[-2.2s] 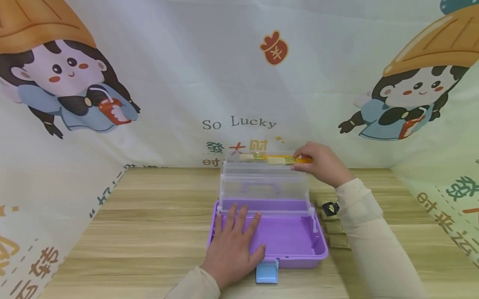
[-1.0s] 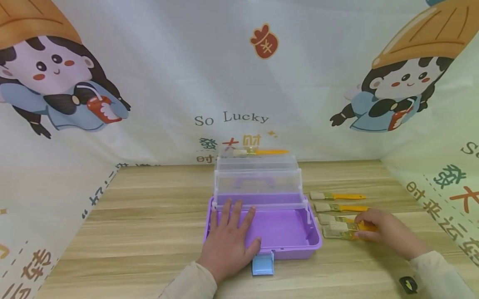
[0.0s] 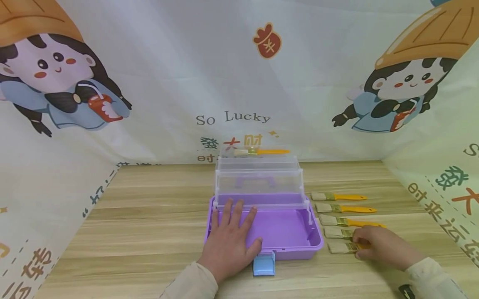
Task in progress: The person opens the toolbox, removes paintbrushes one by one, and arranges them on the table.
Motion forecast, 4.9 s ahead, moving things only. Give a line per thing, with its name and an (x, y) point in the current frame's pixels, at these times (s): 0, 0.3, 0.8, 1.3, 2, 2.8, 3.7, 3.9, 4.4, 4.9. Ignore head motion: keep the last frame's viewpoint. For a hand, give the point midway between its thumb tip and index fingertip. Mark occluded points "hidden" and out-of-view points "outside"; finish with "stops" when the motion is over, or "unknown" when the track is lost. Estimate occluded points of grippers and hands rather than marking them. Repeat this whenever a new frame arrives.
right hand: (340, 246) (341, 247) (340, 245) (335, 223) (295, 182) (259, 158) (250, 152) stops

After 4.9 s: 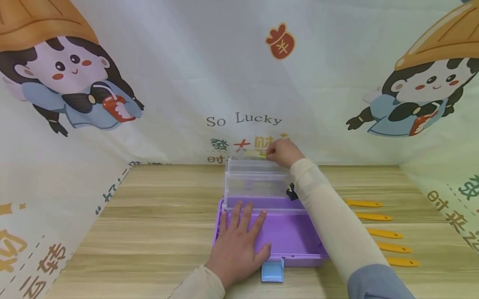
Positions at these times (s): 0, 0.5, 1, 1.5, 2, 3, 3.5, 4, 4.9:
paintbrush with orange handle: (271, 154) (268, 152) (267, 154) (267, 153) (267, 154) (272, 145) (288, 144) (319, 161) (354, 196)
right hand: (259, 156) (255, 152) (254, 155) (256, 155) (255, 155) (259, 146) (275, 146) (304, 162) (335, 195)

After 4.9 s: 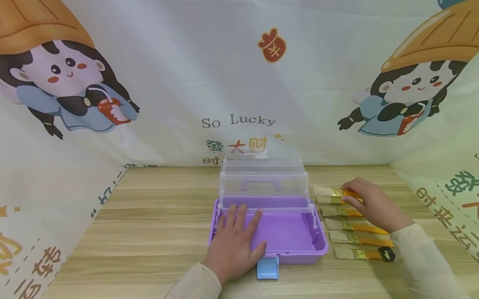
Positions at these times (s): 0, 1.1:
paintbrush with orange handle: (346, 194) (373, 250)
right hand: (328, 193) (350, 244)

